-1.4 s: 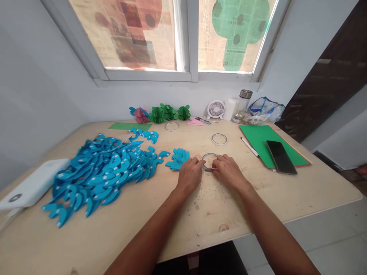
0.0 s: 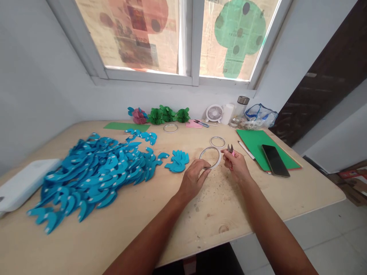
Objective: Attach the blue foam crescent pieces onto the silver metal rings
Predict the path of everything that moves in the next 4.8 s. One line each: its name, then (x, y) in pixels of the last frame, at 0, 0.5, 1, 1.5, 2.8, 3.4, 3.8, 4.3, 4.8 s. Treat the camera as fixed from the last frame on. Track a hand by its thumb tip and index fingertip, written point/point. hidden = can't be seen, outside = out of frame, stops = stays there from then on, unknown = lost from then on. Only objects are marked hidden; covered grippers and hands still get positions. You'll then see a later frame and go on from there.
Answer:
thin white tape roll: (210, 158) (209, 160) (208, 164) (205, 163) (204, 163) stops
pink thread snips: (231, 151) (232, 150) (232, 151) (233, 150) (221, 159) stops
left hand: (209, 171)/(211, 169) (208, 171)/(209, 170) (207, 170)/(211, 160) (204, 167)/(209, 162) (204, 167)/(208, 163) (204, 167)/(207, 162) (203, 166)/(207, 160) stops
right hand: (224, 151)/(222, 153) (224, 152)/(226, 155) (223, 154)/(226, 156) (225, 151)/(224, 148) (221, 151)/(215, 160) (220, 153)/(217, 161) (219, 153)/(218, 163) (218, 153)/(217, 162) (218, 153)/(214, 161)

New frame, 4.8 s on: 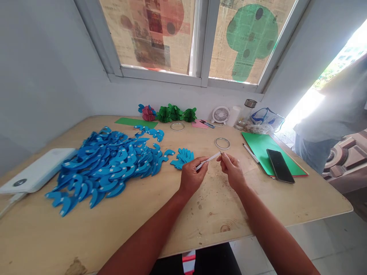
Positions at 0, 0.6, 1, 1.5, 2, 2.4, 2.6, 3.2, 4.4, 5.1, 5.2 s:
right hand: (223, 154)/(219, 162) (223, 154)/(216, 162) (222, 155)/(217, 163) (222, 155)/(217, 164) (222, 154)/(217, 163) (221, 154)/(218, 163) (221, 154)/(218, 163) (219, 156)/(216, 162) (219, 157)/(216, 162) (216, 159)/(214, 165) (216, 159)/(214, 165)

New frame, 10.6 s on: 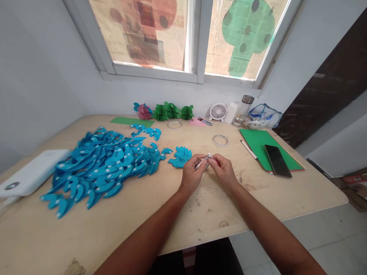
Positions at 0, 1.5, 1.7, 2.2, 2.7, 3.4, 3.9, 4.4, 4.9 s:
thin white tape roll: (202, 162) hidden (221, 166) (213, 164) stops
pink thread snips: (212, 159) (231, 152) (229, 153) (215, 160) (212, 163) (211, 163) (213, 163) (216, 160) (219, 157)
small white tape piece: hidden (228, 145) (225, 147) (211, 155) (207, 158) (206, 158) stops
left hand: (208, 161)/(208, 159) (226, 161)/(229, 154) (221, 165)/(223, 158) (202, 158)/(204, 156) (204, 160)/(204, 160) (202, 161)/(205, 162) stops
right hand: (209, 160)/(209, 165) (226, 149)/(225, 155) (222, 151)/(223, 156) (209, 160)/(212, 160) (207, 163)/(210, 163) (207, 163)/(209, 163) (208, 163)/(210, 162) (213, 163)/(216, 163) (215, 158)/(218, 157)

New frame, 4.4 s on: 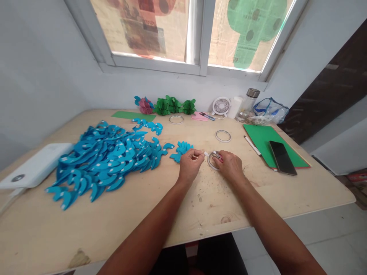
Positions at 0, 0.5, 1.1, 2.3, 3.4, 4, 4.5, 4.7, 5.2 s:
right hand: (215, 159)/(219, 159) (217, 153)/(221, 153) (224, 150)/(223, 149) (215, 159)/(214, 161) (214, 157)/(211, 157) (213, 158)/(211, 159) (213, 158)/(210, 159) (213, 158)/(211, 158) (213, 157)/(210, 155)

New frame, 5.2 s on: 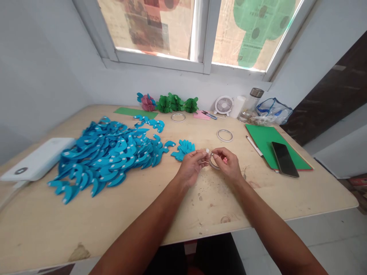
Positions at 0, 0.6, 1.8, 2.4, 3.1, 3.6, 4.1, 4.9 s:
small white tape piece: (208, 150) (210, 154) (215, 155) (212, 156) (210, 154) (211, 155) (212, 157) (213, 157)
left hand: (208, 154)/(207, 155) (210, 156)/(209, 160) (209, 156)/(210, 159) (212, 157)/(213, 161) (210, 156)/(210, 158) (211, 156)/(212, 161) (214, 159)/(213, 163) (213, 159)/(213, 163)
right hand: (215, 157)/(211, 155) (217, 154)/(214, 153) (216, 151)/(216, 155) (213, 154)/(213, 157) (217, 152)/(215, 147) (214, 155)/(214, 144) (215, 155)/(215, 145) (215, 154)/(216, 150)

